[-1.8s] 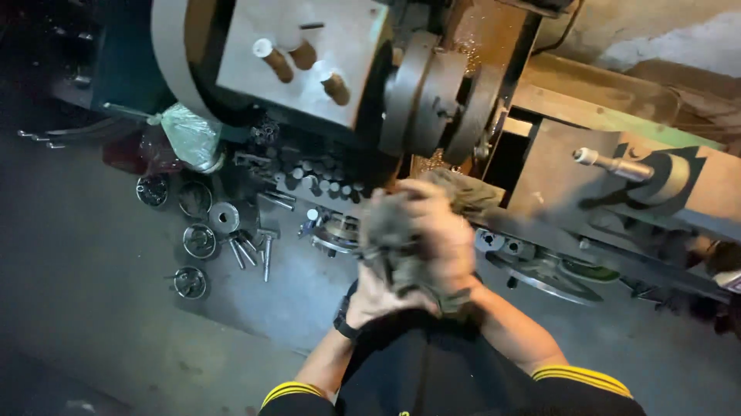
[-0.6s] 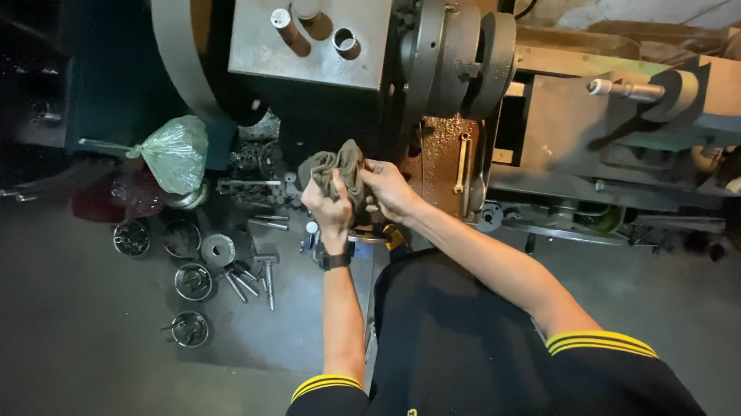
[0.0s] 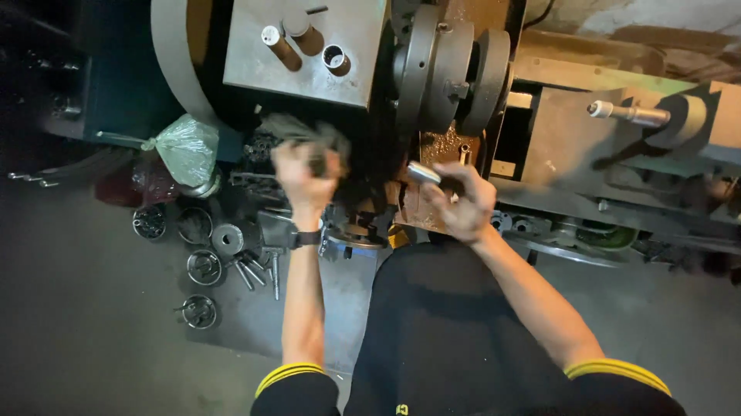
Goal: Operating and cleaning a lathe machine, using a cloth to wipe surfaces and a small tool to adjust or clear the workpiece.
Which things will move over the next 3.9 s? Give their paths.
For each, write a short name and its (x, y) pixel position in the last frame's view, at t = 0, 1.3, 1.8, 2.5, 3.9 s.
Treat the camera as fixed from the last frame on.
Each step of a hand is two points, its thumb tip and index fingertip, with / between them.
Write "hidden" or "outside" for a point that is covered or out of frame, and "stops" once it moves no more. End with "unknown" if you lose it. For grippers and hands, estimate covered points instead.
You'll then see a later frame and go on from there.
grey-brown cloth rag: (307, 144) (322, 172) (322, 172) hidden hidden
shiny steel cylindrical pin: (425, 174) (542, 179) (574, 159) (523, 84) (549, 65)
small needle roller bearing cage: (335, 59) (498, 156) (553, 158) (489, 91) hidden
round steel lathe chuck: (452, 75) (452, 75) (452, 75) (458, 61) (450, 65)
left hand: (328, 162)/(313, 156) (519, 165)/(516, 136) (574, 166)/(588, 138) (497, 3)/outside (480, 23)/(481, 4)
right hand: (426, 184)/(434, 167) (536, 192)/(544, 171) (564, 167)/(569, 148) (513, 93)/(521, 78) (571, 3)/(501, 22)

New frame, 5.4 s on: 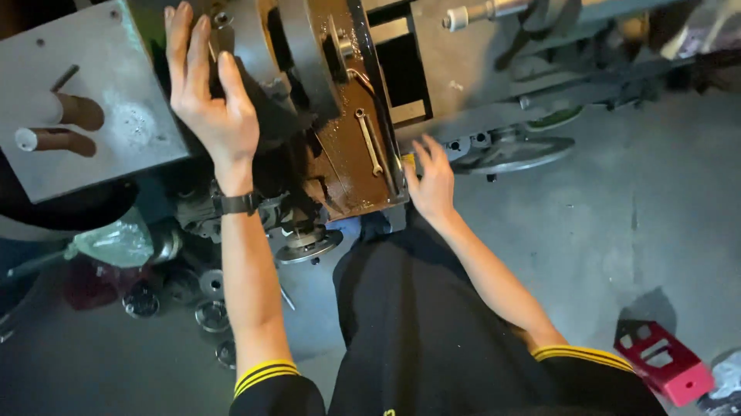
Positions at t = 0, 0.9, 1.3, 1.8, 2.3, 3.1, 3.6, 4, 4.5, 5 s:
shiny steel cylindrical pin: (346, 46) hidden hidden hidden hidden hidden hidden outside (359, 181) (317, 234)
small needle roller bearing cage: hidden hidden hidden hidden hidden hidden hidden hidden (367, 161) (324, 231)
long metal tool with spoon-shaped end: (390, 156) (380, 166) (362, 200) (343, 165) (336, 179) (384, 198) (382, 169) stops
round steel lathe chuck: (276, 58) (264, 79) (245, 71) (248, 64) (244, 62) (241, 60) (256, 77) stops
left hand: (217, 52)/(204, 19) (216, 50)/(196, 9) (349, 39)/(349, 17) (349, 54)/(341, 40) (373, 60)/(337, 43) (372, 41)/(344, 39) (366, 21)/(342, 23) outside (364, 191)/(349, 172) (313, 238)/(305, 225)
right hand: (405, 160)/(412, 142) (375, 166)/(377, 173) (377, 217)/(350, 215) (348, 175)/(335, 166) (328, 180)/(315, 167) (400, 210)/(378, 207) (372, 94)/(365, 71) (391, 48)/(387, 38) (377, 167)/(367, 127) (337, 189)/(323, 188)

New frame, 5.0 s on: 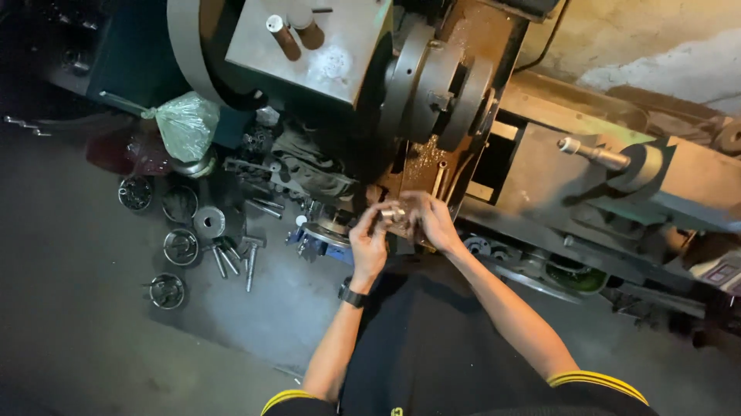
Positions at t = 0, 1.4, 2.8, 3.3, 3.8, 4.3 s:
shiny steel cylindrical pin: (389, 215) hidden hidden (310, 54) stops
small needle roller bearing cage: (399, 215) hidden hidden (316, 63) stops
strip of emery paper: hidden (578, 307) (685, 263) (530, 280) (472, 245) (449, 218)
left hand: (390, 213)/(391, 201) (402, 234)/(404, 227) (514, 301)/(518, 298) (526, 282)/(522, 274) (462, 259)/(460, 255) (383, 253)/(385, 244)
right hand: (418, 198)/(405, 192) (568, 265)/(579, 260) (680, 282)/(679, 281) (556, 278)/(544, 275) (463, 249)/(463, 253) (445, 221)/(450, 220)

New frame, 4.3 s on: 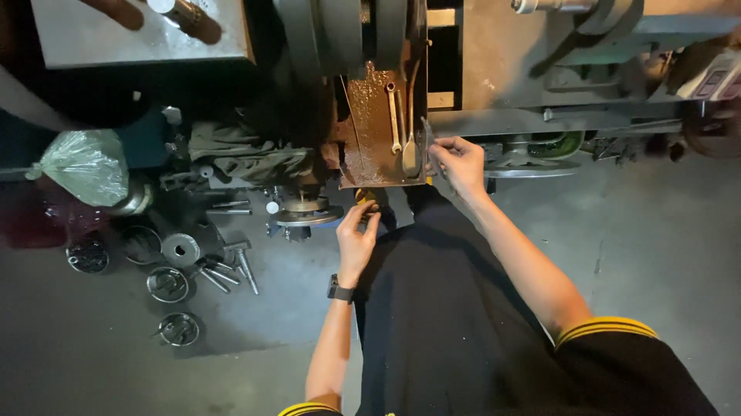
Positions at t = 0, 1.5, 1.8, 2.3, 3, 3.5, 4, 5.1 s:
strip of emery paper: (430, 144) (471, 35) (441, 18) (423, 26) (457, 17) (470, 5) (468, 5) (464, 11)
left hand: (377, 213)/(375, 202) (245, 60)/(241, 48) outside outside outside outside outside outside
right hand: (427, 149)/(431, 146) (476, 40)/(472, 39) (451, 26)/(443, 18) (421, 32)/(413, 11) (447, 18)/(457, 18) (456, 9)/(461, 11) (453, 8)/(454, 15) (449, 12)/(464, 14)

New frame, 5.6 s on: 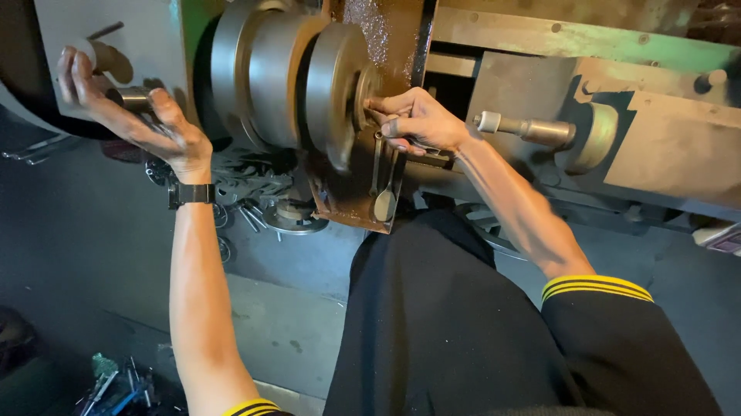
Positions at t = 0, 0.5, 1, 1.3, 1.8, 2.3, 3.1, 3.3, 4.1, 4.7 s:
strip of emery paper: (396, 132) (393, 131) (389, 132) (388, 132) (389, 133) (384, 129) (377, 125) stops
right hand: (382, 131)/(380, 138) (381, 132)/(377, 138) (381, 132)/(379, 137) (378, 133)/(390, 138) (378, 135)/(388, 136) (377, 135)/(394, 136) (377, 136)/(386, 137) (375, 135)/(392, 137) (378, 136)/(378, 136) (379, 137)/(362, 125)

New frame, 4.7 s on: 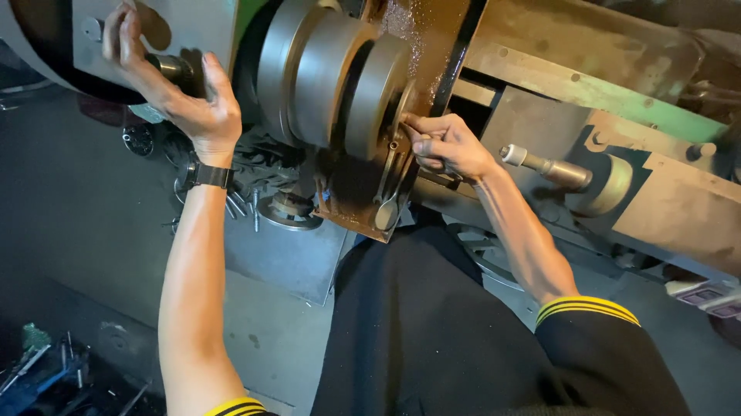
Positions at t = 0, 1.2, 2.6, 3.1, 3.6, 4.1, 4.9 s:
left hand: (205, 53)/(132, 18) (205, 51)/(136, 10) (208, 51)/(138, 9) (210, 50)/(142, 13) (214, 50)/(150, 7) stops
right hand: (412, 148)/(397, 134) (410, 145)/(426, 149) (411, 144)/(430, 148) (413, 143)/(419, 148) (414, 141)/(416, 147) stops

